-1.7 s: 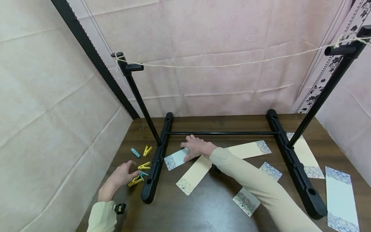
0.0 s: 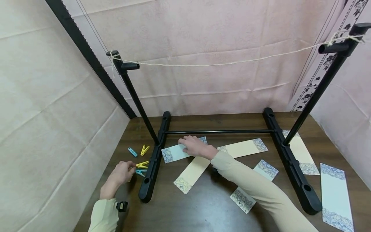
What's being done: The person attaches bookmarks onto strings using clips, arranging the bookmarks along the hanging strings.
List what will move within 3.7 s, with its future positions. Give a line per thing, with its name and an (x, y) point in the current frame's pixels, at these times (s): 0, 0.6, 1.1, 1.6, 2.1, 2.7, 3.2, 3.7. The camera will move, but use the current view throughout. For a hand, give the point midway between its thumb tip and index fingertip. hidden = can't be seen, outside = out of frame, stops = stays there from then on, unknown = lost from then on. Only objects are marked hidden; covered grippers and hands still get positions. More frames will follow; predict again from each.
light blue bookmark with blue patterned ends: (184, 150) (184, 146) (183, 143) (181, 138) (180, 135) (175, 131) (172, 124) (172, 115)
yellow clothespin: (134, 170) (132, 165) (140, 147) (144, 134) (148, 124) (147, 109) (145, 94) (142, 80)
left hand: (134, 168) (133, 155) (139, 140) (142, 129) (146, 119) (146, 106) (144, 91) (142, 78)
right hand: (179, 147) (179, 143) (179, 140) (181, 135) (182, 133) (176, 128) (175, 120) (174, 113)

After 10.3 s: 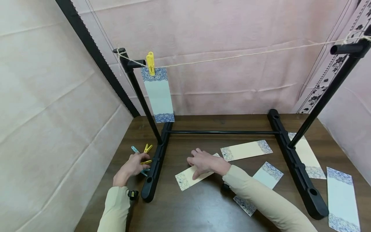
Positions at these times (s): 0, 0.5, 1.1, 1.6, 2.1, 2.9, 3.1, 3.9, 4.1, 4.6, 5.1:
cream bookmark with patterned ends: (199, 171) (200, 172) (201, 172) (200, 171) (198, 167) (197, 150) (198, 145) (197, 131) (197, 125) (197, 112) (196, 104)
yellow clothespin: (146, 162) (146, 163) (147, 161) (145, 156) (148, 148) (152, 137) (151, 134) (151, 121) (151, 115) (156, 97) (161, 78)
left hand: (148, 163) (149, 164) (149, 161) (148, 158) (147, 150) (153, 138) (152, 135) (152, 118) (151, 111) (155, 93) (159, 73)
right hand: (192, 174) (191, 172) (192, 172) (188, 171) (186, 165) (188, 144) (189, 140) (193, 126) (193, 119) (194, 107) (193, 98)

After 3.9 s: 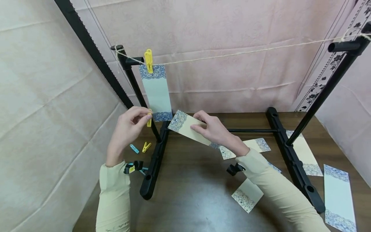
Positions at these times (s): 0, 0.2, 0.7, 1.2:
cream bookmark with patterned ends: (195, 129) (195, 123) (195, 110) (194, 102)
yellow clothespin: (149, 119) (149, 113) (154, 94) (159, 76)
left hand: (150, 116) (149, 109) (153, 91) (157, 71)
right hand: (191, 124) (192, 117) (192, 105) (192, 96)

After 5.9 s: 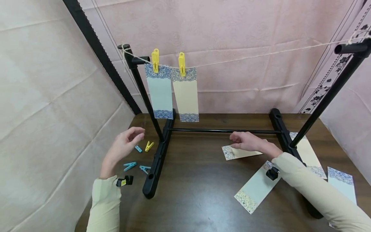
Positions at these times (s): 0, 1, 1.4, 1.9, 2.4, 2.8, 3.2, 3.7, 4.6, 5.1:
yellow clothespin: (149, 146) (149, 146) (149, 146) (149, 143) (151, 143) (152, 144) (152, 143) (150, 141) (146, 134) (142, 129)
left hand: (143, 133) (145, 139) (146, 139) (151, 140) (154, 142) (154, 143) (153, 143) (151, 140) (146, 130) (141, 123)
right hand: (230, 143) (238, 151) (239, 154) (240, 155) (238, 154) (239, 155) (238, 154) (237, 154) (236, 146) (234, 140)

